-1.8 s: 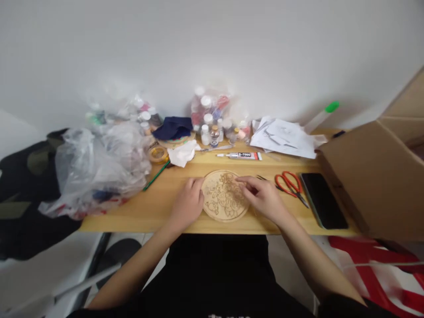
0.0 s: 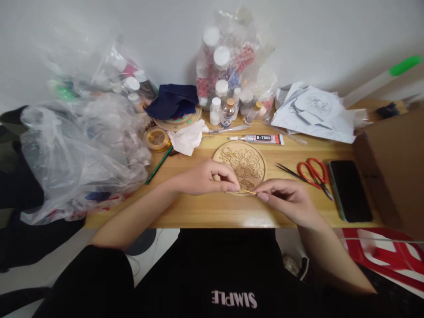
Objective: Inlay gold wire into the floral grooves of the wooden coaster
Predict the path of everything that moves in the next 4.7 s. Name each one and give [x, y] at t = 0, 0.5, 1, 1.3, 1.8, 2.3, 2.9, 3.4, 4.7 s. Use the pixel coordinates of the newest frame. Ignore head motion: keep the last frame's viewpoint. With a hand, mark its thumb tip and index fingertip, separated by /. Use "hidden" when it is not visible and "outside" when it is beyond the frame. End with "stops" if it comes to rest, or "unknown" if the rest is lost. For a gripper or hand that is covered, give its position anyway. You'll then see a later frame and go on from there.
strand of gold wire: [246, 192] [230, 221] [236, 213] [238, 215] [236, 218] [238, 217] [235, 223] [238, 208] [247, 191]
left hand: [236, 190]/[237, 194] [228, 217]/[224, 222] [231, 211]/[236, 215] [237, 212]/[235, 216] [234, 208]/[233, 219] [234, 205]/[236, 216] [231, 211]/[221, 228] [226, 194]/[228, 201] [226, 201]/[230, 186]
right hand: [256, 196]/[253, 196] [246, 225]/[236, 227] [248, 218]/[239, 215] [248, 220]/[240, 216] [247, 224]/[239, 216] [244, 219]/[239, 214] [246, 226]/[237, 221] [253, 217]/[245, 213] [256, 196]/[249, 194]

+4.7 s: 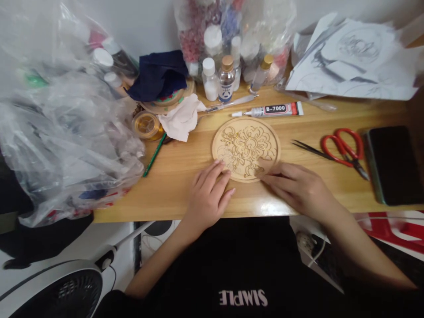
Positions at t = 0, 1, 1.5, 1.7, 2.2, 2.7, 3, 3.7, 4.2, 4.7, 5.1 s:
round wooden floral coaster: [246, 149] [245, 149] [245, 152] [245, 152] [238, 159] [232, 161] [231, 154] [231, 151] [231, 153] [232, 154] [236, 162]
strand of gold wire: [256, 178] [252, 184] [249, 189] [252, 199] [224, 234] [203, 230] [197, 220] [187, 202] [180, 190] [178, 194] [177, 191]
black tweezers: [310, 149] [310, 149] [310, 149] [310, 149] [310, 149] [309, 148] [302, 135] [248, 116] [259, 114] [257, 131] [266, 147]
left hand: [231, 190]/[235, 173] [232, 188]/[233, 173] [238, 195]/[245, 186] [248, 196]/[250, 192] [210, 199]/[219, 193] [199, 188]/[203, 175] [197, 164]/[200, 165] [201, 159]/[208, 154] [198, 160]/[205, 157] [198, 159]/[204, 155] [198, 159]/[207, 155]
right hand: [267, 182]/[259, 181] [264, 188]/[257, 185] [263, 197]/[254, 194] [265, 207]/[256, 195] [253, 197]/[260, 171] [312, 151]/[306, 150] [304, 145]/[305, 135] [244, 131]/[238, 107] [249, 119]/[239, 112] [261, 141]/[249, 136] [269, 161]/[257, 152]

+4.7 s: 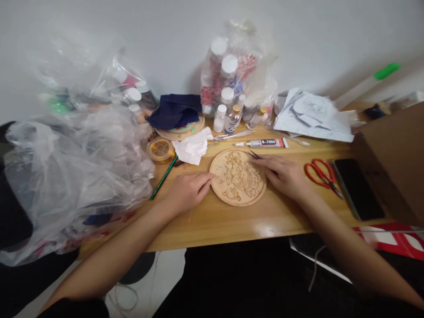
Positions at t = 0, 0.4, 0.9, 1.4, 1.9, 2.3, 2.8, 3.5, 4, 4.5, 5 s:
round wooden floral coaster: [238, 178] [242, 184] [243, 183] [245, 181] [245, 181] [244, 180] [243, 179] [242, 186] stops
strand of gold wire: [190, 217] [190, 214] [195, 210] [200, 206] [200, 204] [205, 209] [206, 212] [207, 217] [208, 212] [209, 213] [209, 216]
black tweezers: [258, 159] [266, 172] [269, 174] [296, 173] [289, 153] [294, 149] [262, 158] [267, 151] [265, 151] [267, 151] [249, 170]
left hand: [211, 182]/[214, 178] [211, 181]/[217, 177] [211, 177]/[219, 173] [218, 174]/[224, 170] [218, 174]/[224, 170] [217, 176]/[221, 171] [218, 182]/[220, 176] [218, 182]/[221, 175] [216, 177]/[218, 169] [216, 178]/[220, 173] [216, 182]/[220, 178]
right hand: [263, 167]/[252, 162] [271, 184]/[260, 176] [275, 184]/[264, 176] [290, 178]/[283, 166] [280, 153]/[277, 157] [271, 154]/[266, 150] [245, 161]/[244, 156] [251, 152]/[253, 149] [249, 152]/[252, 148] [252, 153]/[255, 153] [238, 174]/[233, 171]

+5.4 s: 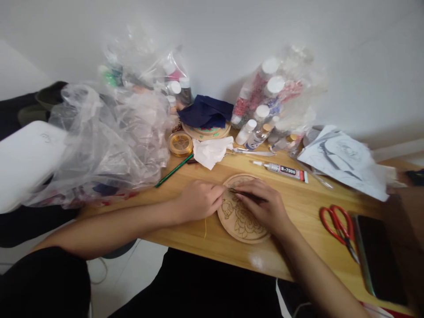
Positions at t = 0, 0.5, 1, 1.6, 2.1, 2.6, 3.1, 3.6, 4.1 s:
strand of gold wire: [205, 227] [206, 225] [208, 221] [205, 217] [207, 216] [217, 217] [211, 220] [210, 227] [223, 224]
black tweezers: [247, 195] [251, 194] [259, 187] [253, 183] [251, 185] stops
left hand: [221, 194]/[224, 193] [222, 191]/[225, 190] [222, 187]/[225, 186] [222, 185]/[228, 184] [222, 186]/[227, 184] [223, 189]/[227, 186] [215, 206]/[217, 206] [217, 208]/[214, 213] [221, 205]/[220, 212]
right hand: [238, 195]/[233, 192] [239, 192]/[233, 190] [247, 185]/[243, 182] [242, 183]/[237, 177] [240, 186]/[234, 182] stops

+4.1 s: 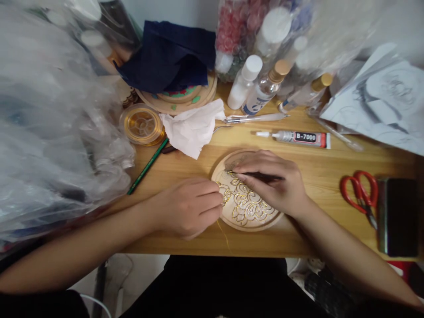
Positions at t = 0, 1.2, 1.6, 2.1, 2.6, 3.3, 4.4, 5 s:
strand of gold wire: [223, 233] [235, 235] [242, 237] [247, 245] [242, 238] [242, 237] hidden hidden
black tweezers: [256, 175] [255, 176] [255, 176] [257, 179] [256, 178] [256, 183] [246, 190] [330, 193]
left hand: [217, 209]/[218, 214] [221, 199]/[226, 192] [223, 204]/[229, 192] [223, 205]/[229, 192] [225, 205]/[229, 191] [223, 208]/[226, 193] [222, 200]/[224, 195] [222, 200]/[224, 194]
right hand: [238, 178]/[232, 175] [238, 178]/[231, 176] [238, 179]/[231, 175] [240, 180]/[236, 176] [240, 179]/[234, 175] [239, 180]/[235, 179] [234, 182]/[231, 181] [302, 184]/[305, 173]

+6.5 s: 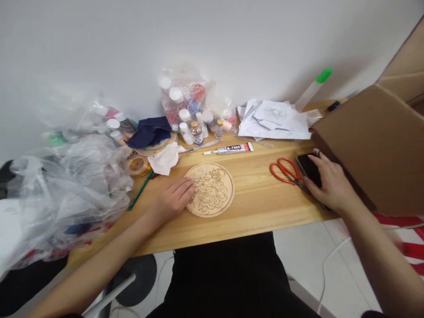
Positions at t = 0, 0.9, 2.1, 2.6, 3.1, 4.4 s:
black tweezers: hidden [204, 169] [220, 168] [217, 178] [219, 171] [251, 187]
right hand: [298, 175]/[304, 157] [201, 174]/[188, 157] [202, 168]/[199, 160] [198, 174]/[193, 170] [200, 165]/[194, 161] [296, 182]/[307, 168]

